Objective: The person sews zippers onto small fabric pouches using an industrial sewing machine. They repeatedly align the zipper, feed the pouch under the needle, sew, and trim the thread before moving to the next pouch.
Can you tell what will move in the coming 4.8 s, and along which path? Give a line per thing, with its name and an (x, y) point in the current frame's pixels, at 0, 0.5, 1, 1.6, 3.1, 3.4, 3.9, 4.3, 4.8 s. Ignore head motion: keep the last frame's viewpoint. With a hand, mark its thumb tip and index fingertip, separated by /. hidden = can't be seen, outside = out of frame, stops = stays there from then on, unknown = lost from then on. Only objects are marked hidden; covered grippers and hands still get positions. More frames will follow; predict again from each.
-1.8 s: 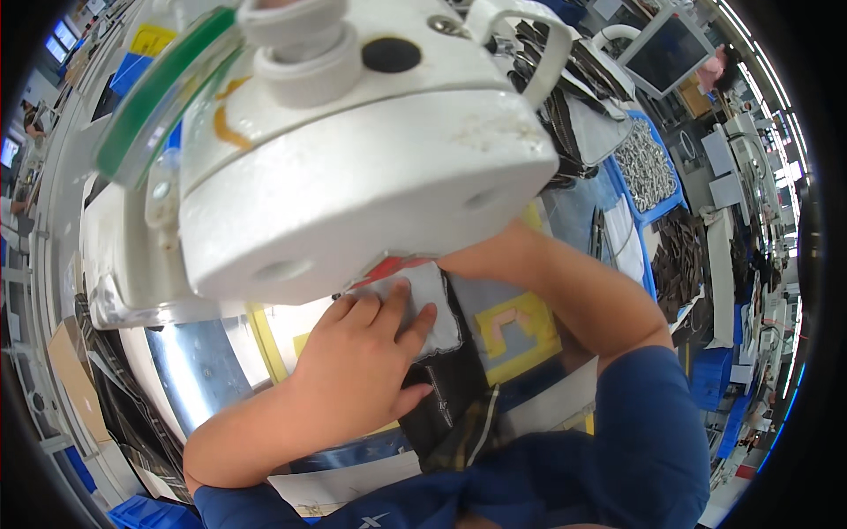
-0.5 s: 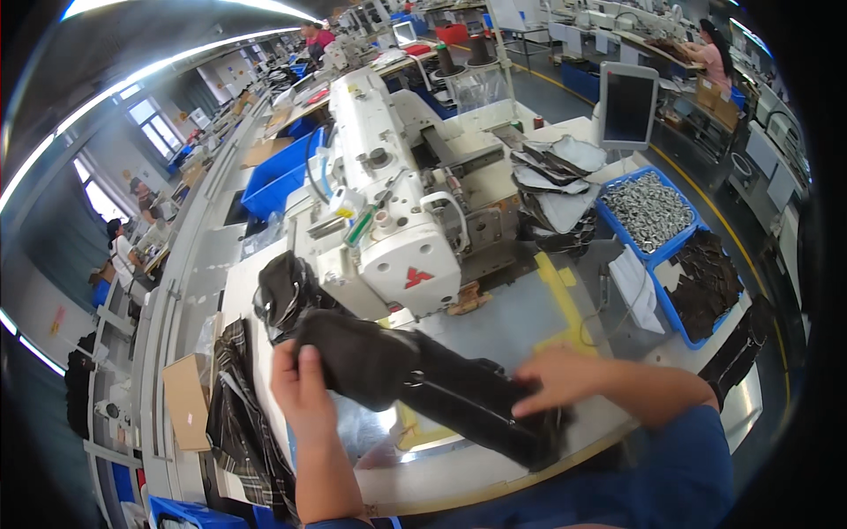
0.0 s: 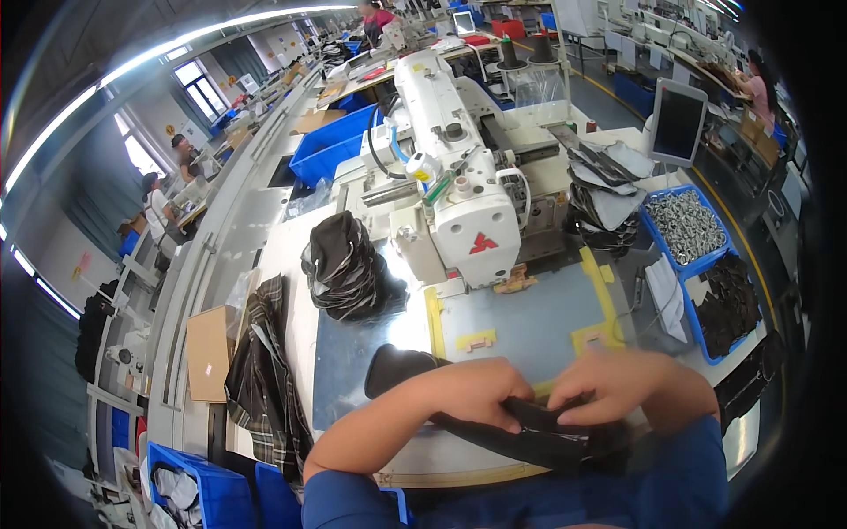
long black zippered fabric panel with plaid lining: (496, 421) (576, 262) (488, 250) (513, 353) (531, 342) (530, 349) (526, 353) (523, 342) (526, 393)
left hand: (511, 434)/(518, 412) (544, 309)/(559, 273) (481, 254)/(485, 218) (512, 322)/(511, 299) (511, 376)/(529, 373) (509, 387)/(523, 383) (510, 388)/(520, 392) (497, 373)/(504, 368) (504, 395)/(515, 394)
right hand: (565, 423)/(553, 417) (565, 419)/(549, 379) (504, 401)/(494, 377) (521, 310)/(514, 297) (527, 357)/(514, 321) (530, 363)/(545, 357) (520, 357)/(519, 342) (541, 355)/(524, 310) (539, 360)/(546, 349)

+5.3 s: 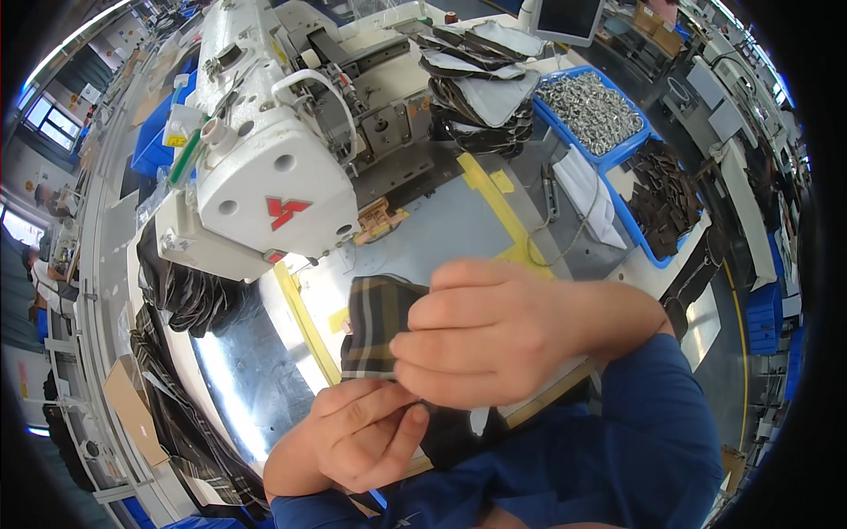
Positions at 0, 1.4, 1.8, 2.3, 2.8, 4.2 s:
long black zippered fabric panel with plaid lining: (386, 344) (386, 361) (386, 362) (427, 406) (427, 395) (443, 348)
left hand: (410, 406)/(418, 412) (373, 414)/(380, 401) (383, 407)/(391, 403) (384, 428)/(381, 371) (394, 365)/(388, 347) (411, 293)/(360, 251)
right hand: (434, 368)/(442, 360) (438, 410)/(429, 398) (441, 414)/(435, 404) (426, 393)/(421, 377) (420, 366)/(408, 345) (409, 246)/(427, 238)

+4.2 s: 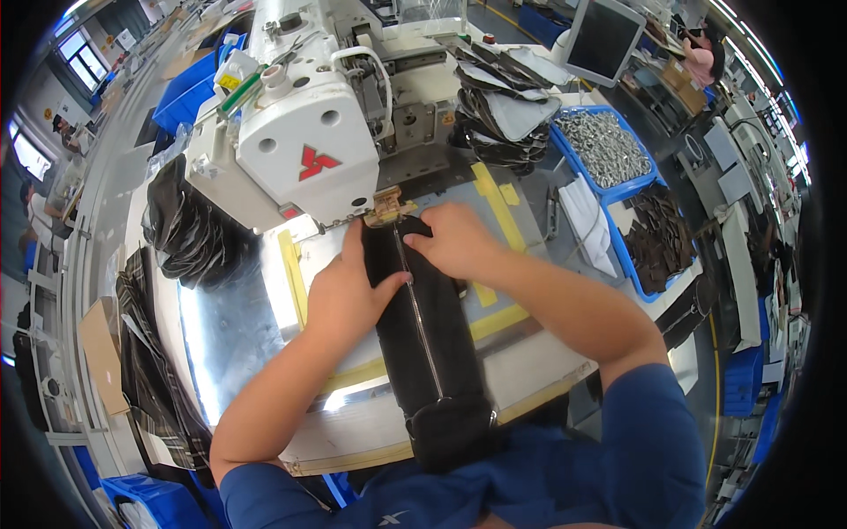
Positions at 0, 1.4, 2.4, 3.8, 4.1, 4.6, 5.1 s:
long black zippered fabric panel with plaid lining: (426, 344) (429, 327) (422, 320) (433, 319) (433, 324) stops
left hand: (405, 284)/(363, 236) (423, 323)/(394, 242) (413, 328)/(388, 247) (428, 322)/(421, 276) (427, 323)/(420, 277) (426, 321)/(420, 276) (412, 305)/(394, 252)
right hand: (411, 239)/(428, 235) (409, 299)/(404, 251) (494, 231)/(501, 212) (404, 227)/(400, 215) (414, 253)/(405, 238) stops

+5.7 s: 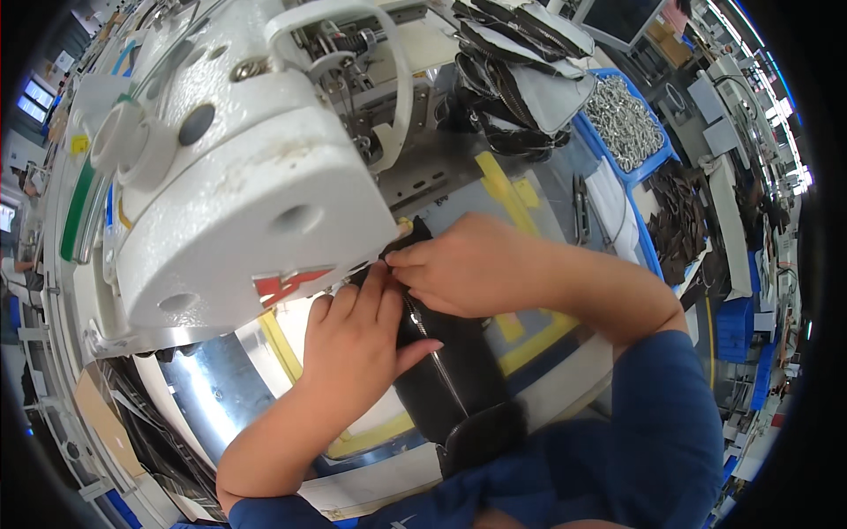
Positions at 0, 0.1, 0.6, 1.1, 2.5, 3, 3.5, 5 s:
long black zippered fabric panel with plaid lining: (443, 364) (432, 367) (431, 379) (431, 380) (442, 357) (450, 357) (450, 370) (450, 367)
small silver metal ring: hidden hidden hidden hidden (614, 138) (439, 270) hidden hidden
left hand: (430, 347)/(388, 279) (421, 347)/(372, 281) (424, 349)/(371, 295) (425, 352)/(375, 296) (425, 349)/(408, 299) (431, 347)/(413, 290) (431, 350)/(405, 285) (421, 349)/(396, 280)
right hand: (418, 292)/(416, 278) (404, 296)/(401, 281) (405, 295)/(396, 279) (410, 296)/(395, 276) (607, 144)/(607, 141) (456, 267)/(445, 259) (423, 280)/(418, 269) (428, 275)/(420, 262)

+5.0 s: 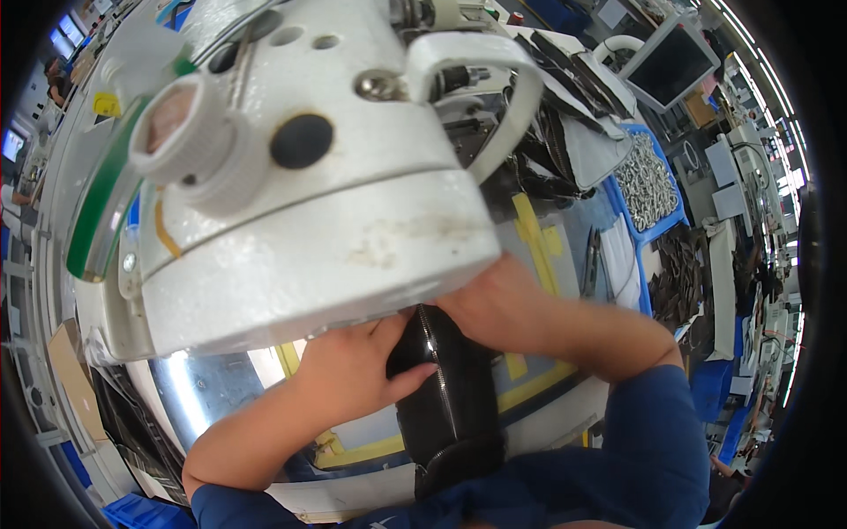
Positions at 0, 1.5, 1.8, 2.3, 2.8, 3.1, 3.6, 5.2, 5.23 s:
long black zippered fabric panel with plaid lining: (447, 394) (419, 405) (423, 409) (426, 417) (427, 413) (425, 413) (427, 414) (421, 404) (423, 403)
left hand: (420, 372)/(408, 302) (411, 361)/(375, 299) (421, 389)/(375, 299) (427, 405)/(370, 299) (420, 388)/(374, 299) (422, 391)/(375, 300) (418, 395)/(372, 303) (404, 389)/(355, 292) (398, 389)/(348, 293)
right hand: (441, 302)/(435, 288) (406, 316)/(398, 283) (410, 351)/(398, 282) (408, 361)/(402, 289) (407, 353)/(402, 283) (405, 354)/(401, 282) (402, 351)/(399, 281) (417, 370)/(419, 357) (416, 375)/(420, 362)

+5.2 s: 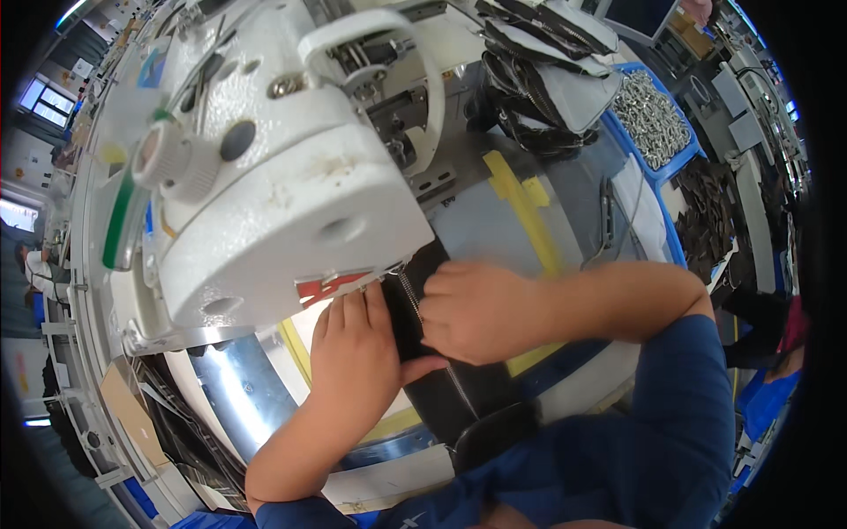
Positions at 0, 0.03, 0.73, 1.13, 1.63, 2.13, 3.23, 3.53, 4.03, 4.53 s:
small zippered pouch with white lining: (562, 33) (562, 33) (564, 23) (618, 8) (418, 387) (429, 366) (438, 379) stops
left hand: (438, 365)/(374, 276) (432, 366)/(368, 279) (378, 327)/(363, 351) (396, 342)/(378, 351) (387, 373)/(356, 329) (379, 350)/(372, 335) (399, 359)/(393, 348) (400, 358)/(393, 346) (403, 358)/(398, 347) (401, 358)/(399, 351)
right hand: (446, 344)/(447, 331) (446, 349)/(449, 336) (588, 45)/(590, 42) (643, 5)/(640, 9) (432, 373)/(422, 339) (444, 331)/(431, 320) (432, 350)/(428, 342) (433, 347)/(429, 339) (424, 353)/(426, 341) (430, 346)/(421, 339)

